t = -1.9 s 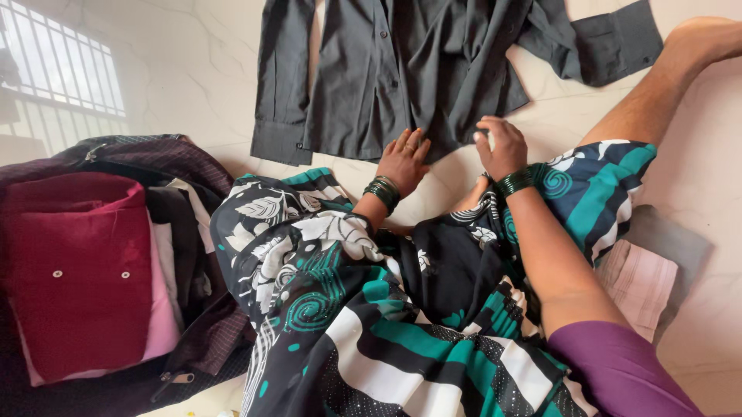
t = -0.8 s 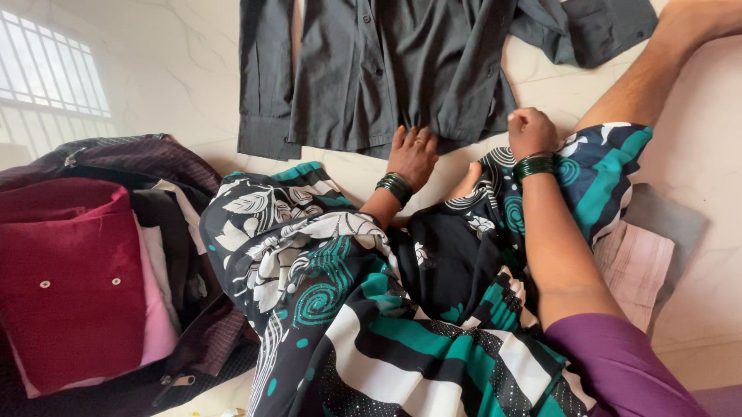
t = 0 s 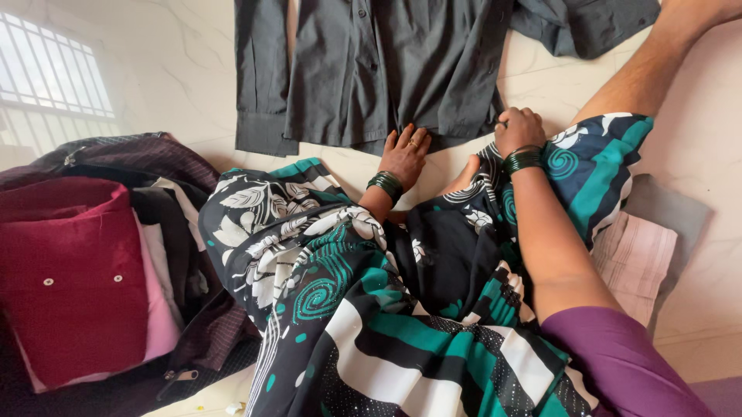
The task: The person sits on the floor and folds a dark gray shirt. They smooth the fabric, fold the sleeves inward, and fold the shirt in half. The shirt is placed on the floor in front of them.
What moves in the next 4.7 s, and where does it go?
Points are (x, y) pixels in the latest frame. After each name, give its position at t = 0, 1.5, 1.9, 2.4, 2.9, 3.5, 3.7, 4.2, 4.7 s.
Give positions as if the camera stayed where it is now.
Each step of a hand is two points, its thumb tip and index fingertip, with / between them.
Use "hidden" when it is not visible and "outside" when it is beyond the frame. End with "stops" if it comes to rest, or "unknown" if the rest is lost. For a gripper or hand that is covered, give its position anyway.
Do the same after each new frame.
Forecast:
left hand: (422, 158)/(427, 134) (437, 165)/(439, 139) (386, 138)/(370, 107) (384, 172)/(366, 134) (420, 192)/(419, 156) (386, 102)/(385, 96) (388, 105)/(380, 99) (383, 99)/(377, 96) (395, 89)/(394, 84)
right hand: (497, 126)/(500, 120) (516, 59)/(516, 54) (461, 115)/(470, 96) (475, 141)/(489, 111) (445, 94)/(458, 83) (448, 95)/(446, 92) (448, 102)/(443, 92) (463, 81)/(467, 87) (467, 83)/(467, 81)

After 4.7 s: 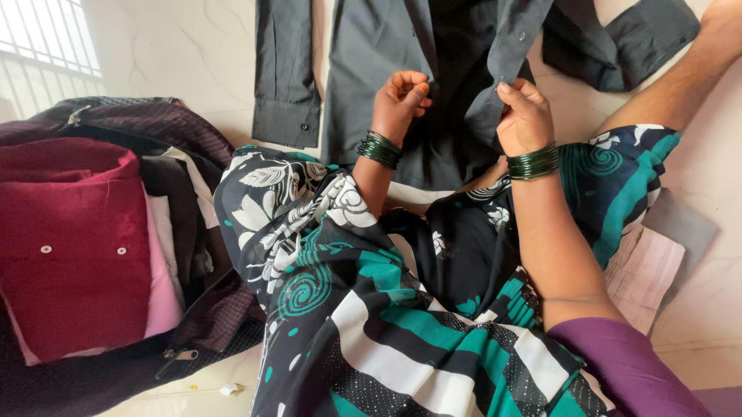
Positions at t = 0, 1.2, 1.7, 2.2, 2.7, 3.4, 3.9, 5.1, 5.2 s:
left hand: (424, 87)/(423, 82) (446, 110)/(445, 104) (437, 112)/(444, 100) (448, 113)/(444, 116) (448, 115)/(444, 115) (433, 106)/(434, 105) (443, 122)/(441, 101) (441, 120)/(438, 116) (441, 120)/(441, 116)
right hand: (502, 89)/(502, 87) (458, 114)/(456, 104) (465, 117)/(465, 111) (470, 117)/(468, 117) (473, 114)/(470, 118) (469, 115)/(475, 119) (466, 112)/(472, 111) (457, 127)/(452, 121) (455, 126)/(453, 122)

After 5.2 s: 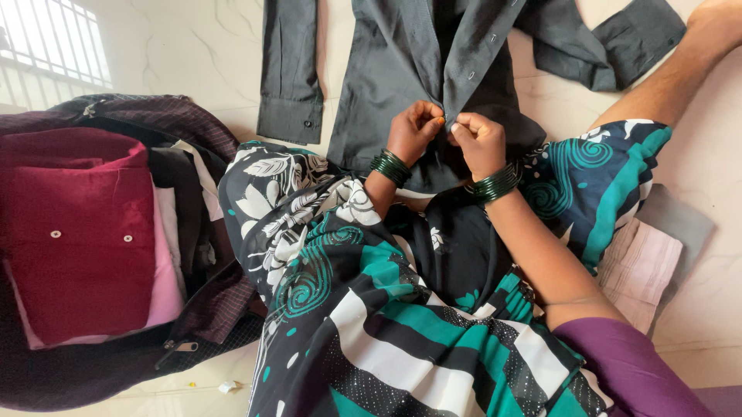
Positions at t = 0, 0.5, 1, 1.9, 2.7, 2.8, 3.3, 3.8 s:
left hand: (440, 119)/(440, 115) (438, 120)/(435, 108) (441, 141)/(443, 118) (416, 127)/(419, 121) (426, 120)/(424, 106) (430, 120)/(429, 108) (422, 115)/(415, 111) (437, 121)/(437, 109)
right hand: (454, 125)/(452, 120) (444, 128)/(451, 127) (485, 110)/(471, 116) (460, 121)/(460, 123) (450, 126)/(450, 123) (445, 128)/(445, 122) (451, 122)/(455, 118) (445, 123)/(451, 117)

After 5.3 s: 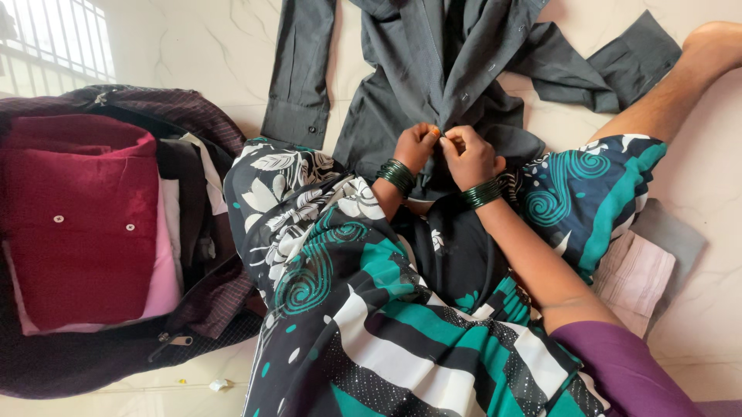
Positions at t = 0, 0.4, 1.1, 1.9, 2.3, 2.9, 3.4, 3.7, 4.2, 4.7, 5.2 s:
left hand: (437, 131)/(438, 134) (437, 135)/(437, 138) (431, 137)/(428, 135) (413, 126)/(413, 123) (419, 128)/(420, 118) (429, 120)/(430, 114) (431, 115)/(425, 105) (442, 124)/(438, 114) (452, 127)/(446, 120) (449, 123)/(442, 119) (453, 128)/(447, 125)
right hand: (445, 139)/(451, 135) (468, 130)/(460, 128) (476, 125)/(476, 126) (466, 130)/(470, 135) (466, 131)/(469, 138) (467, 131)/(469, 136) (471, 126)/(477, 129) (464, 123)/(473, 122) (461, 125)/(465, 124) (460, 130)/(458, 127) (458, 129)/(464, 125)

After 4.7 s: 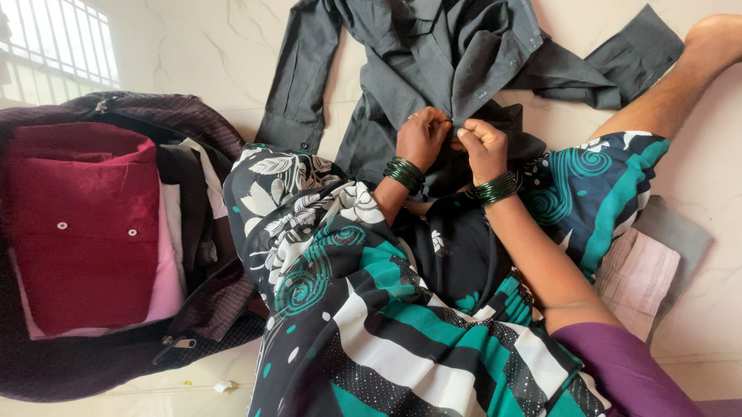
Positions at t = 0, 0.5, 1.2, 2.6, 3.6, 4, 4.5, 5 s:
dark gray button-up shirt: (441, 93) (441, 97) (438, 99) (438, 107) (435, 97) (438, 109) (447, 112) (452, 117)
left hand: (447, 124)/(441, 120) (452, 129)/(446, 126) (444, 129)/(446, 133) (422, 128)/(422, 128) (459, 130)/(459, 107) (422, 115)/(418, 110) (405, 59)/(398, 39) (400, 104)/(395, 70)
right hand: (459, 131)/(457, 127) (457, 130)/(463, 126) (463, 129)/(459, 132) (454, 141)/(463, 144) (466, 128)/(466, 127) (496, 125)/(495, 115) (559, 81)/(574, 67) (534, 108)/(548, 78)

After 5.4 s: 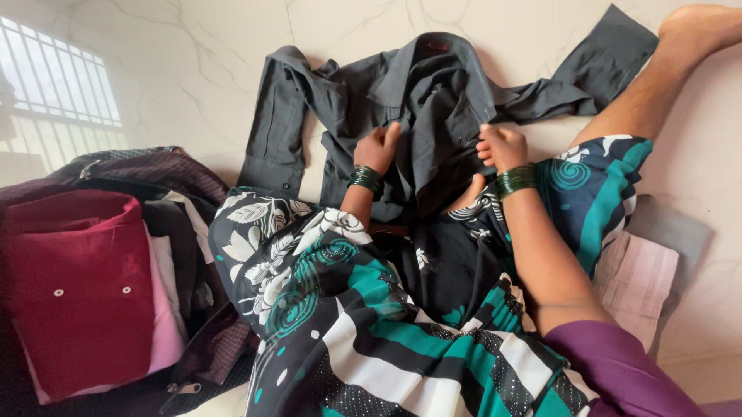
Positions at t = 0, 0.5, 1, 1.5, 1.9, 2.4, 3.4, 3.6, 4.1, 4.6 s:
dark gray button-up shirt: (424, 141) (423, 144) (419, 142) (401, 127) (416, 138) (396, 128) (396, 123) (394, 127) (388, 131) (385, 132)
left hand: (398, 129)/(388, 135) (407, 145)/(395, 137) (382, 131)/(388, 138) (430, 161)/(435, 144) (407, 140)/(405, 139) (433, 137)/(448, 117) (438, 125)/(431, 119) (438, 119)/(433, 119) (440, 133)/(438, 134) (438, 132)/(434, 133)
right hand: (486, 128)/(485, 135) (492, 108)/(485, 110) (513, 113)/(506, 107) (481, 125)/(483, 122) (474, 131)/(483, 139) (474, 131)/(482, 140) (466, 135)/(469, 137) (467, 134)/(474, 140) (450, 135)/(457, 133) (450, 137)/(448, 140)

